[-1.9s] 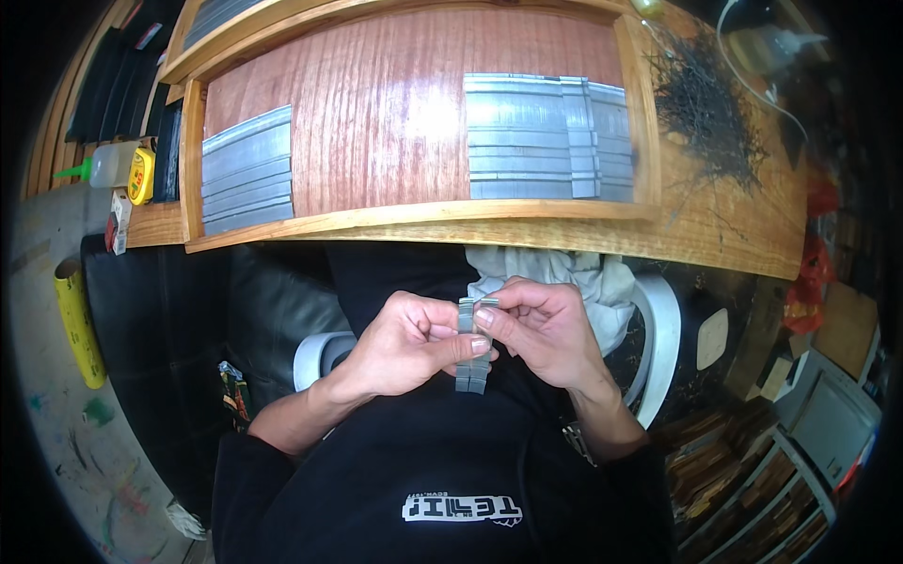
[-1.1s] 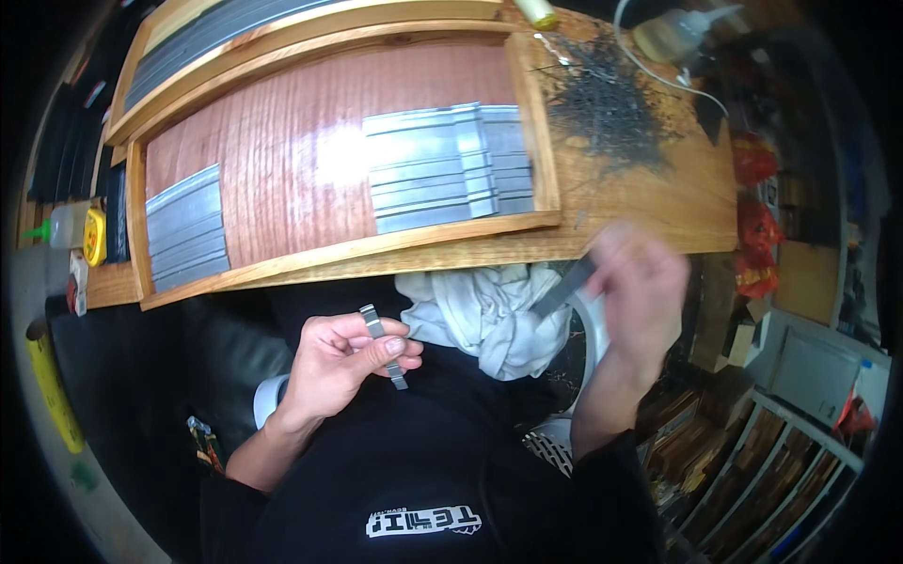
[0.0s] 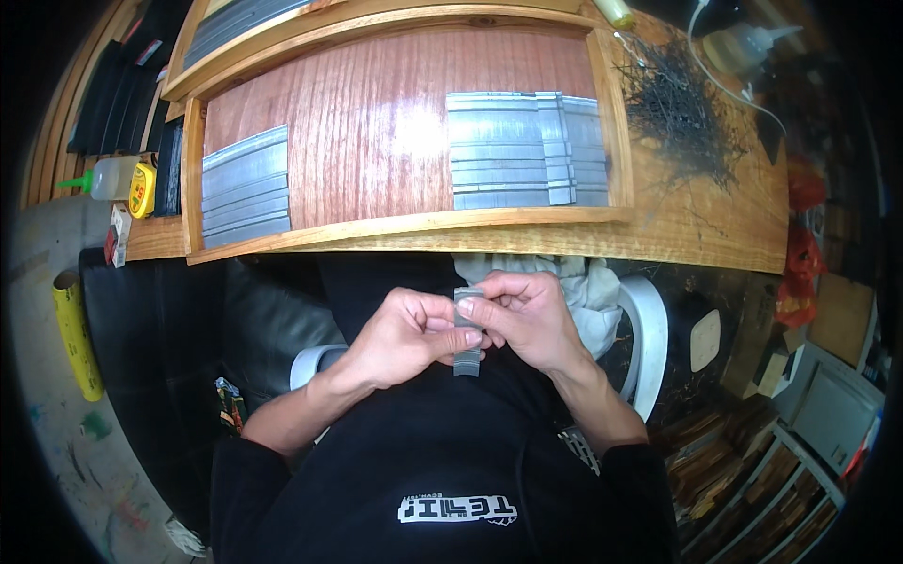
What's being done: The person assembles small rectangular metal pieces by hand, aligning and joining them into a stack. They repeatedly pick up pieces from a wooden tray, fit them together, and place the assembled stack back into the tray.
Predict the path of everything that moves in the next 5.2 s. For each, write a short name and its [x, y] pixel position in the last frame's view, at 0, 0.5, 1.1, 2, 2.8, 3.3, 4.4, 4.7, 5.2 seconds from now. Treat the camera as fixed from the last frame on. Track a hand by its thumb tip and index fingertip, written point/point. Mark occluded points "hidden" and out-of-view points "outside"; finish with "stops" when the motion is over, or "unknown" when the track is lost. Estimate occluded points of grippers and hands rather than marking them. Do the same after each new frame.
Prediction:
stack of small gray metal strips: [467, 333] [463, 309] [464, 345] [467, 343] [470, 342] [468, 345] [444, 321] [469, 339] [469, 336]
left hand: [477, 337]/[487, 326] [474, 304]/[486, 297] [474, 344]/[485, 332] [473, 339]/[488, 326] [475, 340]/[485, 334] [476, 340]/[482, 339] [458, 319]/[473, 311] [471, 333]/[482, 330] [477, 337]/[490, 326]
right hand: [466, 305]/[459, 301] [464, 278]/[452, 276] [464, 315]/[458, 295] [469, 313]/[465, 293] [473, 308]/[466, 308] [469, 314]/[464, 313] [690, 238]/[683, 226] [477, 314]/[469, 312] [467, 305]/[461, 300]

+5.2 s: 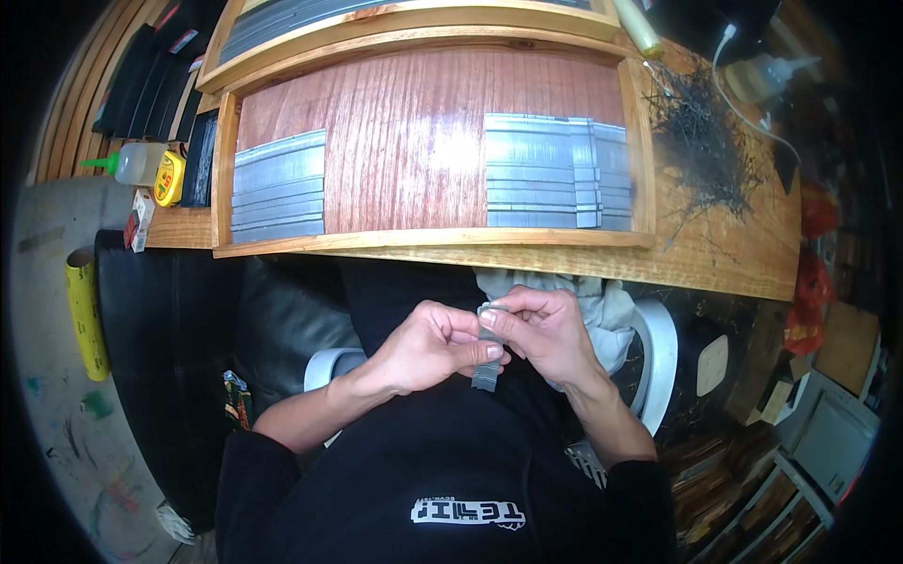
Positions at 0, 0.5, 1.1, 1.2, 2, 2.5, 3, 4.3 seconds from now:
stack of small gray metal strips: [488, 348] [486, 319] [487, 338] [491, 338] [487, 321] [485, 319] [481, 339] [477, 354]
left hand: [496, 349]/[509, 339] [497, 310]/[508, 307] [495, 342]/[504, 338] [503, 346]/[509, 342] [500, 313]/[510, 313] [497, 310]/[508, 310] [495, 339]/[504, 338] [487, 350]/[501, 342]
right hand: [489, 318]/[482, 313] [492, 283]/[480, 289] [484, 317]/[477, 304] [487, 321]/[482, 311] [492, 287]/[482, 288] [490, 285]/[481, 289] [487, 306]/[482, 313] [482, 326]/[485, 307]

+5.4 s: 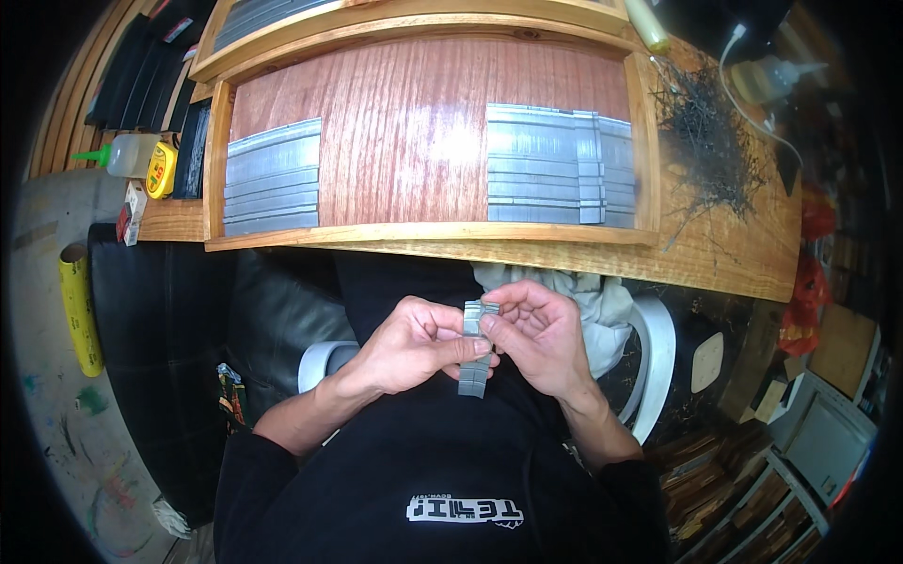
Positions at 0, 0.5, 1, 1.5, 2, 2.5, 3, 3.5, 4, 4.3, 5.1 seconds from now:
stack of small gray metal strips: [476, 348] [476, 349] [459, 328] [482, 349] [480, 345] [473, 313] [471, 312] [476, 312] hidden hidden [490, 305]
left hand: [485, 345]/[499, 336] [487, 345]/[501, 335] [472, 326]/[483, 316] [488, 349]/[501, 342] [493, 342]/[503, 339] [487, 301]/[496, 300] [483, 303]/[496, 298] [488, 301]/[497, 300] [483, 348]/[495, 331] [473, 289]/[499, 272] [480, 282]/[516, 266]
right hand: [485, 318]/[484, 302] [486, 317]/[481, 307] [654, 288]/[649, 269] [503, 326]/[496, 316] [484, 319]/[480, 312] [479, 278]/[467, 279] [480, 279]/[470, 280] [481, 278]/[470, 278] [465, 360]/[462, 334] [469, 317]/[475, 281] [482, 306]/[490, 279]

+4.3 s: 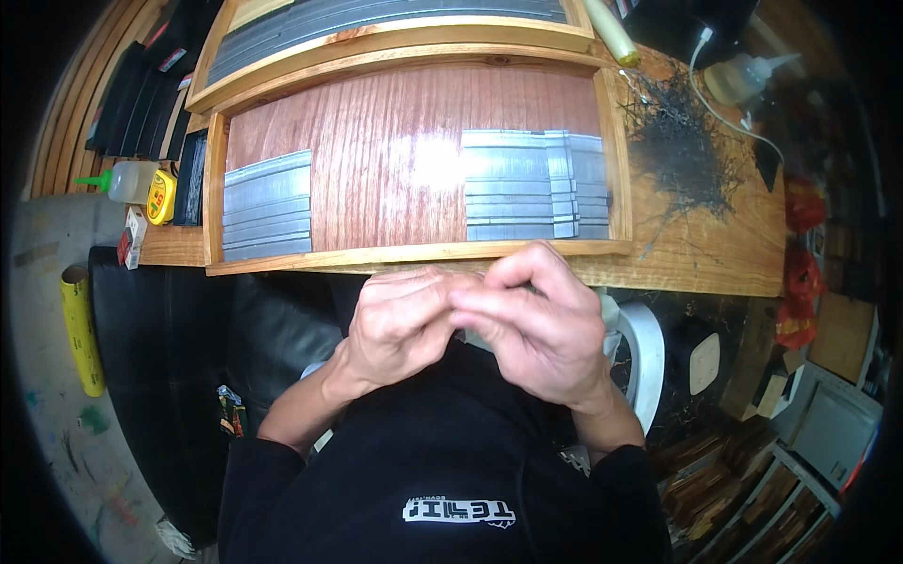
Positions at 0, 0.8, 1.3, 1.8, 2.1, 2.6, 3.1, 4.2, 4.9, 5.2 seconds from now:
left hand: [457, 306]/[479, 289] [463, 299]/[494, 283] [464, 303]/[499, 286] [463, 303]/[499, 285] [463, 303]/[495, 286] [459, 301]/[494, 284] [459, 301]/[494, 285] [458, 300]/[492, 286] [471, 325]/[483, 321] [471, 325]/[482, 321]
right hand: [451, 332]/[454, 298] [462, 321]/[467, 296] [463, 328]/[467, 309] [461, 330]/[462, 309] [460, 328]/[461, 307] [460, 330]/[461, 305] [460, 330]/[461, 307] [460, 328]/[461, 305] [467, 306]/[455, 310] [464, 303]/[452, 305]

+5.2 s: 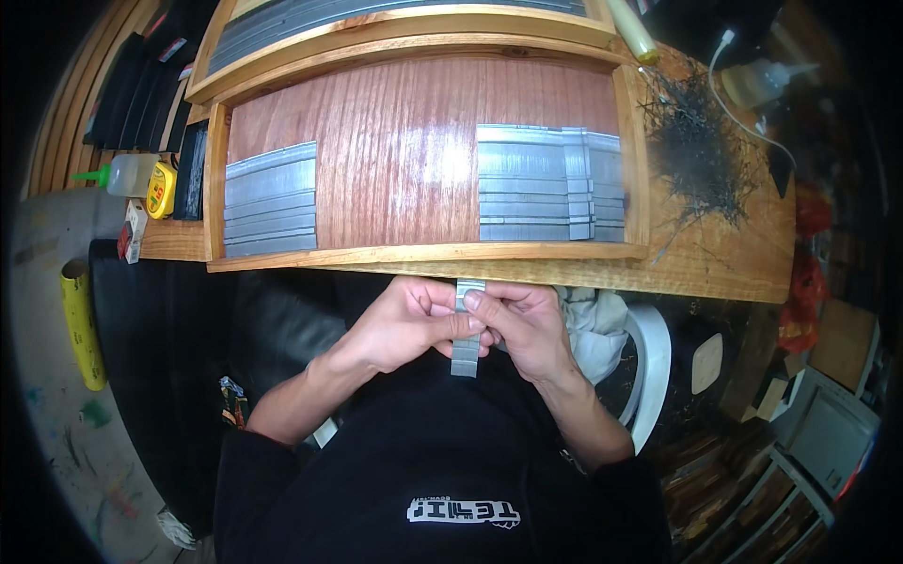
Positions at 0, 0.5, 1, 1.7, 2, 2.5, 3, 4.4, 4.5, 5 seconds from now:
stack of small gray metal strips: [467, 329] [468, 359] [469, 364] [471, 362] [470, 364] [472, 362] [450, 338] [479, 347] [476, 331] [472, 328]
left hand: [480, 324]/[491, 319] [481, 355]/[495, 346] [481, 362]/[496, 350] [483, 358]/[497, 348] [482, 361]/[496, 352] [483, 361]/[496, 352] [464, 337]/[479, 324] [487, 345]/[498, 343] [485, 331]/[496, 329] [482, 320]/[493, 318]
right hand: [473, 301]/[461, 302] [471, 332]/[462, 314] [469, 334]/[469, 312] [476, 331]/[475, 313] [476, 335]/[469, 329] [478, 330]/[471, 329] [735, 252]/[727, 243] [479, 316]/[473, 315] [476, 308]/[470, 311] [475, 294]/[470, 307]

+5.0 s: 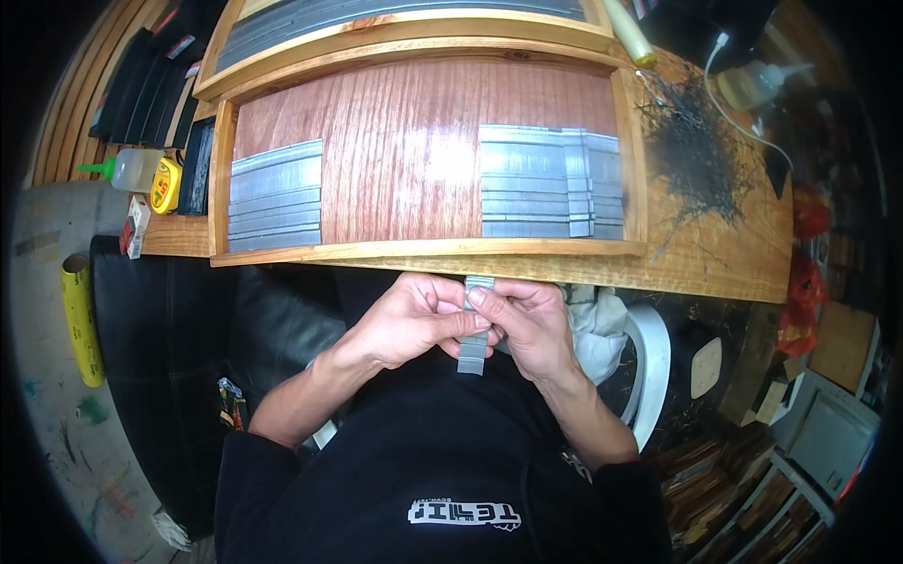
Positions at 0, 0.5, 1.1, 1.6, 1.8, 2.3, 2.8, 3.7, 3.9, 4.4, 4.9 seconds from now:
stack of small gray metal strips: [474, 326] [472, 354] [468, 360] [467, 358] [466, 359] [466, 360] [464, 361] [461, 324] [462, 324] [466, 347] [468, 349]
left hand: [484, 318]/[495, 316] [485, 351]/[495, 346] [478, 356]/[490, 349] [476, 357]/[490, 346] unknown
right hand: [477, 292]/[472, 305] [480, 315]/[472, 319] [470, 337]/[460, 323] [476, 338]/[481, 307] [477, 339]/[482, 310] [478, 338]/[485, 312] [479, 340]/[485, 312] [463, 294]/[455, 300] [464, 297]/[455, 303] [465, 323]/[454, 307] [468, 324]/[458, 314]

